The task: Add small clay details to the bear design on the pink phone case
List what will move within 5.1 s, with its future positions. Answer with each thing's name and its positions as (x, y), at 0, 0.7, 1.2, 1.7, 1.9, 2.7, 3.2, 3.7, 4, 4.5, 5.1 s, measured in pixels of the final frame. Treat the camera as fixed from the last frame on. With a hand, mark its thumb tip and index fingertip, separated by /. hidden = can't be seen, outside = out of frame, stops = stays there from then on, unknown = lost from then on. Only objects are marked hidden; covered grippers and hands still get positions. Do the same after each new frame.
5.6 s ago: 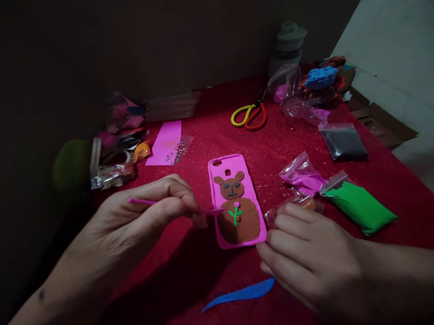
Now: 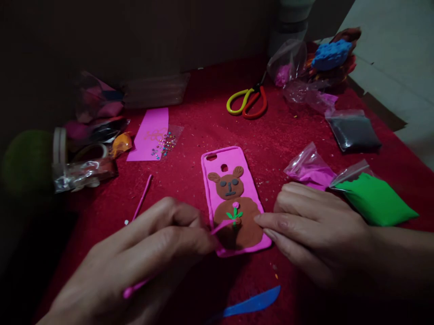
pink flat-tipped sculpting tool: hidden (160, 188) (174, 186) (171, 189) (170, 191) (173, 189) stops
clear zip bag of brown clay: hidden hidden (308, 250) (307, 242) (301, 242) (321, 284) (336, 294) (332, 290) (328, 281) (325, 289) (327, 298)
right hand: (272, 223)/(261, 231) (274, 226)/(270, 235) (304, 214)/(283, 205) (318, 258)/(285, 214) (323, 252)/(295, 227) (323, 283)/(316, 265) outside/(310, 258) outside/(286, 240) (326, 321)/(272, 233) outside/(273, 262) outside/(270, 259)

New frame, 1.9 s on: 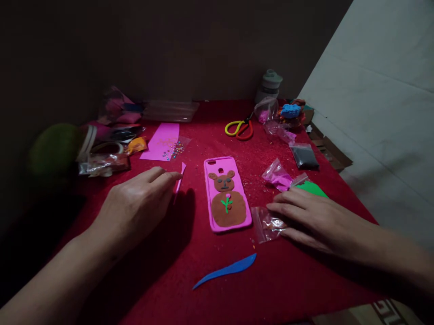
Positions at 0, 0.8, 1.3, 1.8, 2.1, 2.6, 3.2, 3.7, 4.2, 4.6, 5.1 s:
clear zip bag of brown clay: (271, 223) (275, 223) (281, 224) (279, 223) (279, 224) (278, 231) (280, 238) (278, 238) (283, 241) (279, 233) (278, 224)
left hand: (173, 185)/(180, 182) (253, 228)/(259, 229) (262, 223)/(258, 217) (260, 222)/(261, 229) (258, 223)/(268, 236) (269, 238)/(277, 239) (267, 237)/(276, 246) (266, 239)/(269, 254) (273, 246)/(275, 262) (262, 233)/(265, 240) (245, 218)/(243, 217)
right hand: (284, 227)/(268, 213) (278, 229)/(273, 214) (287, 252)/(270, 210) (283, 251)/(259, 204) (278, 247)/(252, 207) (278, 255)/(251, 219) (282, 262)/(250, 220) (278, 241)/(251, 220) (278, 243)/(252, 228) (280, 234)/(253, 213) (278, 225)/(257, 212)

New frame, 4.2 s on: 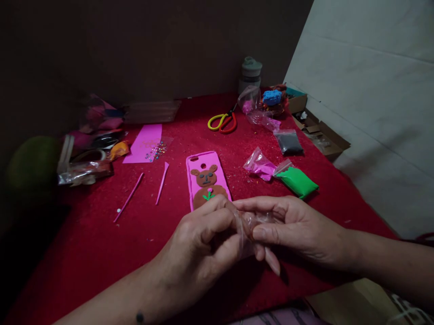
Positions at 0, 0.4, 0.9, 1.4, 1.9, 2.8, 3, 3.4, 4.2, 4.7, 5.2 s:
clear zip bag of brown clay: (256, 229) (252, 222) (254, 214) (251, 212) (254, 209) (253, 208) (254, 208) (254, 207) (253, 208) (256, 198) (256, 198)
small piece of brown clay: hidden hidden (211, 212) hidden hidden hidden hidden hidden (182, 194) hidden hidden
left hand: (246, 235)/(247, 251) (232, 224)/(234, 231) (212, 211)/(212, 210) (199, 198)/(203, 194) (193, 191)/(192, 203) (194, 200)/(205, 197) (197, 203)/(207, 193) (196, 201)/(209, 193) (187, 206)/(204, 185) (181, 187)/(187, 183) (182, 181)/(188, 188)
right hand: (249, 233)/(227, 220) (251, 223)/(229, 205) (250, 214)/(236, 204) (247, 211)/(237, 202) (249, 209)/(241, 201) (252, 209)/(244, 201) (250, 207)/(244, 200) (251, 207)/(245, 201) (251, 207)/(245, 201) (256, 197)/(252, 190) (255, 194)/(252, 188)

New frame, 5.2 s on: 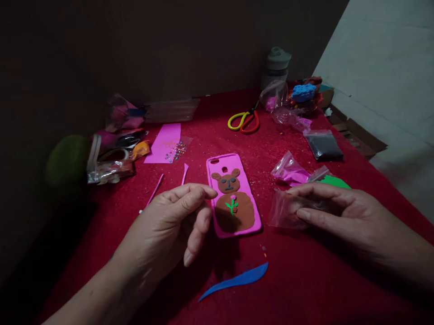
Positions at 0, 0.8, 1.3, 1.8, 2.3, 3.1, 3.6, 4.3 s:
clear zip bag of brown clay: (292, 211) (292, 213) (290, 208) (283, 199) (275, 198) hidden hidden hidden
left hand: (208, 188)/(216, 197) (216, 203)/(236, 200) (206, 187)/(215, 201) (212, 193)/(225, 205) (214, 204)/(232, 201) (211, 199)/(216, 205) (210, 205)/(218, 208) (219, 212)/(224, 215)
right hand: (292, 207)/(284, 198) (293, 210)/(284, 202) (290, 206)/(281, 198) (306, 206)/(291, 194) (289, 217)/(268, 211) (271, 206)/(251, 209) stops

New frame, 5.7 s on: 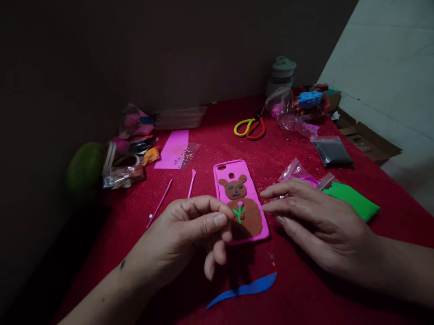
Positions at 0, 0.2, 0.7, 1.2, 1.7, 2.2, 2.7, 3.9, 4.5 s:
clear zip bag of brown clay: hidden hidden (279, 206) (291, 206) (303, 235) (313, 260) (310, 255) (299, 263) (300, 257)
left hand: (229, 216)/(235, 219) (226, 215)/(235, 216) (227, 217)/(236, 219) (233, 224)/(245, 222) (275, 234)/(277, 234) (311, 258)/(316, 270) (303, 257)/(302, 267) (297, 265)/(299, 279) (288, 262)/(298, 271)
right hand: (281, 214)/(262, 215) (281, 212)/(262, 212) (276, 213)/(261, 190) (289, 215)/(271, 182) (295, 246)/(295, 185) (297, 262)/(304, 206) (292, 257)/(287, 198) (304, 238)/(274, 194) (296, 231)/(274, 201)

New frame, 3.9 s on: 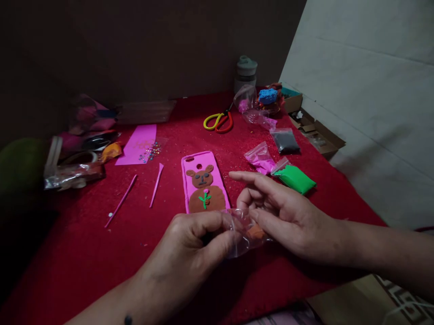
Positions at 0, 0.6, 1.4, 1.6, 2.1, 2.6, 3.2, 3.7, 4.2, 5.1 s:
clear zip bag of brown clay: (247, 232) (249, 228) (243, 225) (243, 227) (249, 228) (251, 232) (251, 232) (254, 236) (250, 216) (251, 202)
left hand: (245, 234)/(248, 246) (240, 234)/(249, 241) (235, 232)/(244, 237) (235, 233)/(243, 238) (237, 235)/(242, 242) (230, 234)/(233, 252) (243, 240)/(253, 240) (243, 243)/(240, 263) (211, 212)/(205, 221) (192, 203)/(196, 195)
right hand: (252, 211)/(229, 177) (247, 208)/(229, 184) (246, 232)/(227, 192) (252, 234)/(228, 193) (258, 235)/(228, 198) (259, 239)/(227, 205) (259, 238)/(229, 203) (250, 240)/(228, 206) (254, 220)/(233, 192) (252, 204)/(237, 182)

